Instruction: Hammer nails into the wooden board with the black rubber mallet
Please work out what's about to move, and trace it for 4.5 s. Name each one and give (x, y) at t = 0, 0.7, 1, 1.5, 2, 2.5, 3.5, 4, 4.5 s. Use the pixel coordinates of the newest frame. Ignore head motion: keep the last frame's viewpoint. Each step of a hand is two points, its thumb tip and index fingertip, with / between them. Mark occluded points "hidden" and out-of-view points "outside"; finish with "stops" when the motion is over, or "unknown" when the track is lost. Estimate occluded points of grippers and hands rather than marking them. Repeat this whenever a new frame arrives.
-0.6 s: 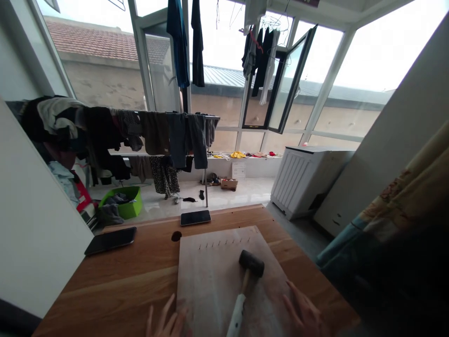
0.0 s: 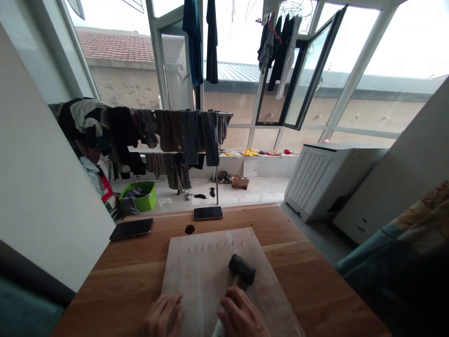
black rubber mallet: (236, 284) (256, 277) stops
wooden board: (221, 286) (221, 286) (221, 286) (221, 286) (221, 286) (221, 286) (219, 290) (169, 293) (165, 295)
right hand: (222, 313)/(220, 307) (243, 236)/(241, 234) (235, 224)/(234, 233) (234, 235)/(227, 232) (223, 241)/(219, 245) (217, 252)/(210, 247) (275, 302)/(276, 290) (232, 310)/(227, 294) (221, 313)/(219, 303)

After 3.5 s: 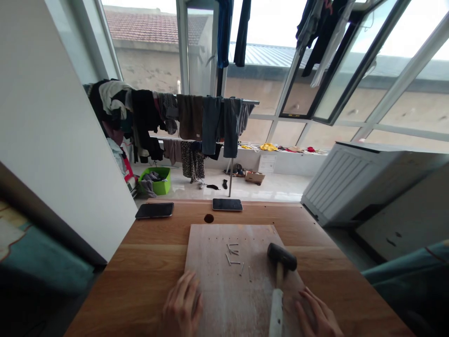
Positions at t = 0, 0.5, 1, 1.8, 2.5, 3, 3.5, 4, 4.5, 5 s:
black rubber mallet: (279, 277) (279, 277) (279, 277) (279, 277) (284, 268) (283, 268) (283, 267) (273, 265) stops
wooden board: (237, 281) (190, 276) (186, 277) (227, 271) stops
left hand: (196, 295)/(199, 282) (137, 300)/(139, 290) (148, 298)/(142, 285) (242, 265)/(241, 244) (257, 262)/(258, 256) (256, 257)/(256, 254) (261, 265)/(260, 262) (255, 231)/(255, 228) (256, 233)/(258, 232) (254, 233)/(258, 231)
right hand: (298, 304)/(298, 292) (252, 303)/(247, 287) (241, 304)/(238, 294) (257, 291)/(258, 276) (290, 297)/(288, 266) (289, 294)/(286, 266) (287, 289)/(285, 266) (282, 291)/(275, 262) (278, 288)/(278, 270) (279, 284)/(273, 276)

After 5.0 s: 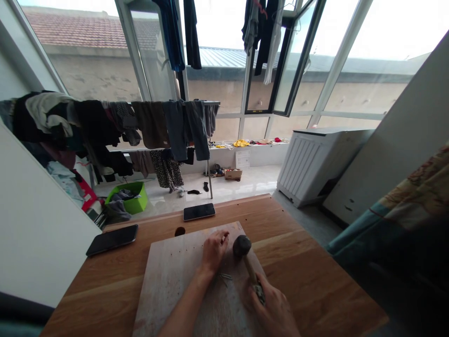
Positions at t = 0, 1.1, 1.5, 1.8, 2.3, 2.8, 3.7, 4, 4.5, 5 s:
black rubber mallet: (248, 265) (241, 251) (249, 262) (248, 261) (250, 263) (250, 263) (235, 250) (236, 256) (242, 265) (242, 266)
left hand: (226, 237)/(230, 235) (226, 240)/(229, 229) (225, 261)/(223, 255) (223, 271)/(222, 269) (216, 239)/(219, 234) (218, 242)/(222, 239) (218, 243)/(220, 231) (219, 244)/(220, 232) (227, 281)/(227, 271) (218, 263)/(222, 260)
right hand: (253, 287)/(249, 279) (241, 266)/(241, 259) (248, 277)/(246, 271) (248, 277)/(246, 271) (248, 278)/(248, 273) (247, 278)/(246, 274) (231, 267)/(232, 259) (234, 272)/(235, 264) (241, 282)/(242, 275) (242, 282)/(243, 274)

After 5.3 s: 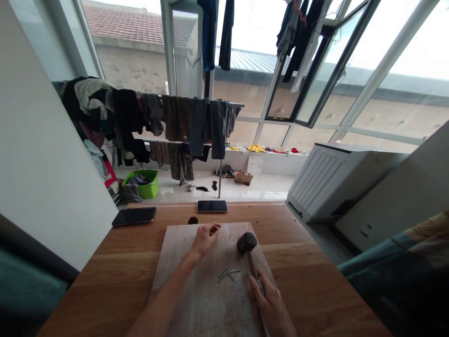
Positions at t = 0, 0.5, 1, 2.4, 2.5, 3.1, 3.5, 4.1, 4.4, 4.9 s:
black rubber mallet: (251, 262) (251, 262) (248, 257) (248, 266) (248, 265) (248, 265) (248, 265) (234, 250) (228, 252) (248, 265)
metal nail: hidden hidden hidden (224, 248) (219, 235) (215, 233) (215, 232) (214, 234) stops
left hand: (218, 232)/(222, 230) (222, 234)/(225, 233) (220, 238)/(224, 233) (222, 258)/(226, 254) (217, 242)/(220, 239) (210, 237)/(218, 234) (213, 239)/(219, 229) (213, 238)/(216, 232) (212, 239)/(216, 231) (225, 270)/(232, 261)
right hand: (251, 276)/(249, 271) (251, 276)/(250, 272) (246, 270)/(244, 266) (249, 283)/(249, 275) (250, 282)/(249, 275) (250, 280)/(248, 276) (250, 281)/(248, 277) (233, 262)/(231, 257) (228, 262)/(228, 256) (250, 282)/(250, 274)

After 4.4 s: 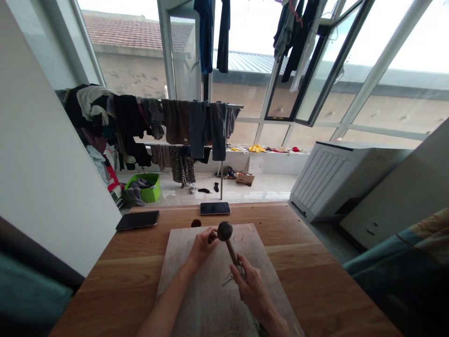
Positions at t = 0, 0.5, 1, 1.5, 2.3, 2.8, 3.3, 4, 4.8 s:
black rubber mallet: (232, 253) (253, 266) (253, 266) (253, 267) (257, 263) (241, 254) (234, 254) (252, 267) (251, 268)
metal nail: hidden hidden hidden (226, 270) (209, 235) (208, 236) (208, 237) stops
metal nail: hidden hidden hidden hidden hidden hidden hidden (239, 274) (202, 237)
left hand: (215, 240)/(220, 232) (230, 271)/(236, 262) (221, 269)/(227, 268) (218, 274)/(226, 271) (209, 237)/(210, 239) (208, 239)/(210, 240) (208, 239)/(208, 237) (240, 274)/(244, 277) (195, 239)/(203, 242)
right hand: (232, 263)/(233, 257) (255, 283)/(255, 275) (254, 282)/(254, 275) (254, 285)/(253, 275) (255, 284)/(253, 278) (240, 268)/(237, 263) (234, 269)/(235, 262) (253, 289)/(255, 275) (254, 286)/(255, 275)

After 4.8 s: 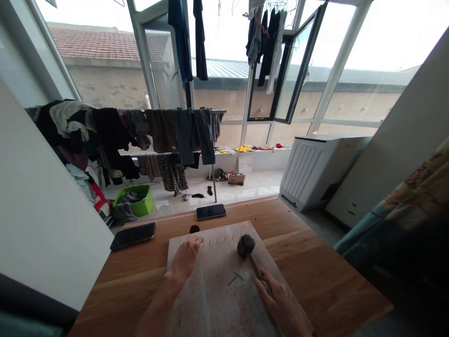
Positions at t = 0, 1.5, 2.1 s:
left hand: (196, 245)/(204, 247) (203, 245)/(204, 238) (227, 268)/(231, 265)

